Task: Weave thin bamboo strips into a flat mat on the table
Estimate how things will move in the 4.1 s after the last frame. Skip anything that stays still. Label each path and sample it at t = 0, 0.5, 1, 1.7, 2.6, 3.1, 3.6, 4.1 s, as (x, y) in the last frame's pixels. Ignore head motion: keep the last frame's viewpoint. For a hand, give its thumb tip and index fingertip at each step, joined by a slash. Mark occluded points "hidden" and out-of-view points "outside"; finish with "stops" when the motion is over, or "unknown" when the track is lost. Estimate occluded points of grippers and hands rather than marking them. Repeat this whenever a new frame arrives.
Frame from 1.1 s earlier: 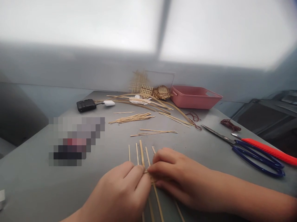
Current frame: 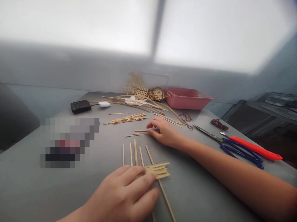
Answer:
woven bamboo mat: (142, 170) (139, 172) (138, 174) stops
thin bamboo strip: (148, 133) (151, 131) (155, 133) (161, 152) (160, 147) (154, 152) (152, 154) (151, 152)
left hand: (148, 187)/(156, 191) (154, 207)/(155, 194) (159, 217)/(158, 195) (159, 212)/(154, 191) (157, 213)/(152, 186) (146, 197)/(155, 186) outside/(154, 186) outside/(152, 186)
right hand: (149, 130)/(148, 131) (151, 128)/(151, 131) (153, 125)/(151, 129) (162, 151)/(167, 157) (159, 147)/(164, 151) (156, 152)/(160, 153) (153, 155)/(154, 158) (152, 152)/(153, 155)

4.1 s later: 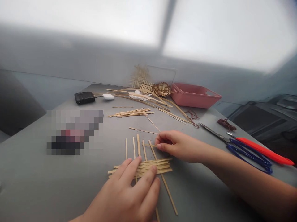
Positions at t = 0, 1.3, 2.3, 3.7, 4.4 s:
thin bamboo strip: (156, 147) (145, 147) (141, 146) (142, 148) (140, 146)
left hand: outside/(156, 181) outside/(158, 183) (131, 153)/(129, 148) (126, 144)/(125, 153) (126, 173)/(127, 173)
right hand: (156, 147)/(158, 150) (152, 148)/(146, 151) (151, 148)/(146, 150) (162, 147)/(158, 153) (159, 146)/(153, 150)

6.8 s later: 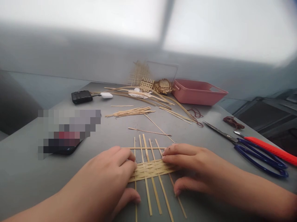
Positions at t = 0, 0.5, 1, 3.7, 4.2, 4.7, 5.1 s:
thin bamboo strip: (148, 148) (147, 148) (148, 152) (152, 161) stops
left hand: (133, 192)/(135, 176) (137, 193)/(134, 166) (137, 193)/(140, 160) (141, 195)/(136, 176) (140, 195)/(137, 174) (138, 194)/(136, 174) (139, 187)/(144, 173)
right hand: (171, 192)/(160, 169) (172, 193)/(164, 168) (171, 195)/(155, 152) unknown

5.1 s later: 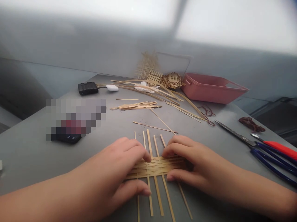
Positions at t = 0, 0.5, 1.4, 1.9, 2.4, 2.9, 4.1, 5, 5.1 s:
woven bamboo mat: (153, 167) (153, 167) (161, 167) (158, 165) (155, 167) (155, 167) (155, 167) (152, 164) (152, 164)
thin bamboo strip: hidden hidden hidden hidden hidden hidden (143, 104) (154, 106) (161, 125)
left hand: (142, 183)/(147, 169) (143, 177)/(152, 166) (155, 185)/(164, 191) (155, 202)/(160, 218) (161, 221)/outside outside (105, 113)/(97, 108) outside/(185, 212) outside/(187, 214)
right hand: (166, 175)/(165, 165) (167, 172)/(166, 166) (156, 105)/(154, 106) (149, 104)/(151, 105) (155, 100)/(153, 102) (148, 105)/(149, 104) (149, 104)/(150, 104) (158, 109)/(163, 113) (163, 122)/(170, 129)

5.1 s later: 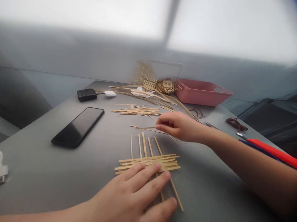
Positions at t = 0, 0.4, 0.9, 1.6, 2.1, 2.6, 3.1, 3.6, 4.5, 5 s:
thin bamboo strip: (155, 128) (177, 144) (168, 142) (161, 145) (157, 146) (155, 146) (156, 146) (154, 146) (149, 149) (149, 152)
left hand: (159, 218)/(176, 202) (155, 214)/(171, 195) (152, 215)/(170, 194) outside/(168, 196) outside/(173, 196) outside/(171, 196) (148, 219)/(172, 199) (142, 203)/(157, 187) (136, 181)/(131, 169) (138, 182)/(135, 149)
right hand: (156, 125)/(162, 131) (178, 143)/(186, 147) (168, 141)/(171, 146) (160, 145)/(161, 147) (157, 143)/(157, 149) (155, 144)/(153, 148) (166, 145)/(169, 150) (166, 148)/(164, 150) (161, 150)/(158, 152) (164, 149)/(167, 154)

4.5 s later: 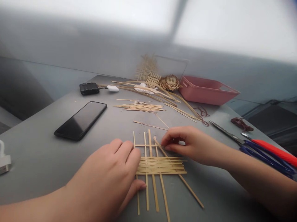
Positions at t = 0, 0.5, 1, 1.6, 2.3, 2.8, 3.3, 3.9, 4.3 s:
thin bamboo strip: (154, 146) (153, 148) (151, 150) (151, 149) (152, 154) stops
left hand: (140, 176)/(135, 164) (142, 177)/(140, 144) (141, 181)/(138, 161) (141, 181)/(140, 159) (144, 180)/(141, 163) (144, 181)/(142, 164) (141, 174)/(140, 161) (136, 178)/(135, 167) (145, 170)/(144, 164)
right hand: (166, 146)/(163, 149) (169, 146)/(172, 151) (172, 167)/(159, 157) (173, 187)/(158, 150) (171, 188)/(159, 160) (171, 188)/(160, 161) (171, 184)/(160, 157) (167, 181)/(159, 156) (167, 176)/(159, 160)

